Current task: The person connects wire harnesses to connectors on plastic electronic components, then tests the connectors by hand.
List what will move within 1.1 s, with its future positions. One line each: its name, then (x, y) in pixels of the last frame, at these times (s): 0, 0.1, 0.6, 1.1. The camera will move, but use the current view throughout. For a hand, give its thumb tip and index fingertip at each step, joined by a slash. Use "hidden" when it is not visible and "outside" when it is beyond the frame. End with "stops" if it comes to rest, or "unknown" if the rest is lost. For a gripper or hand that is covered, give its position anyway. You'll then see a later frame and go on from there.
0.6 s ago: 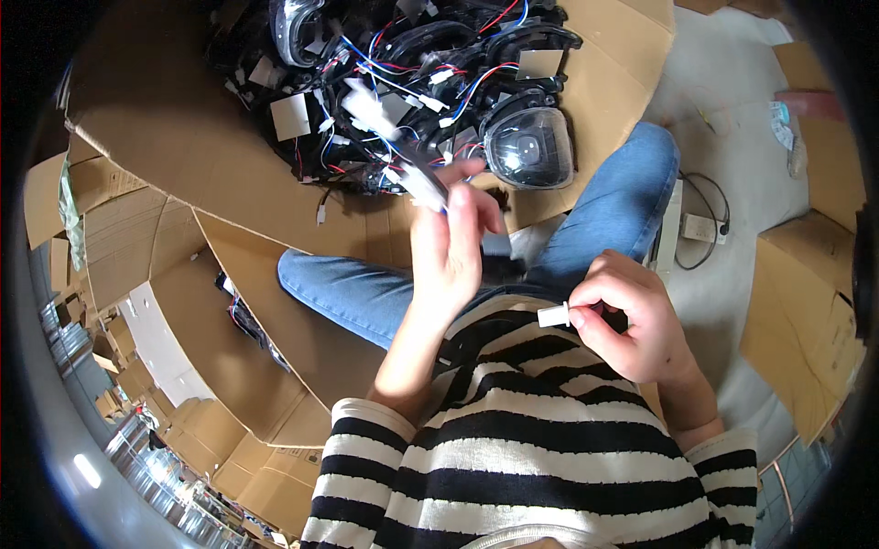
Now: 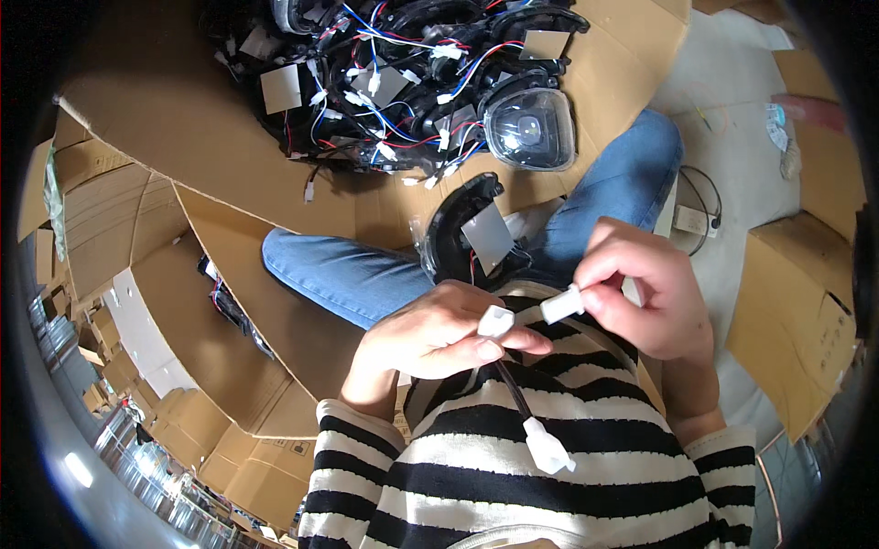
small white test connector: (562, 305) (547, 324) (534, 333) (606, 303)
left hand: (499, 357)/(537, 344) (502, 360)/(541, 351) (508, 371)/(522, 377) (478, 280)/(499, 267)
right hand: (586, 291)/(584, 290) (576, 304)/(575, 305) (564, 321)/(567, 316) (629, 296)/(634, 297)

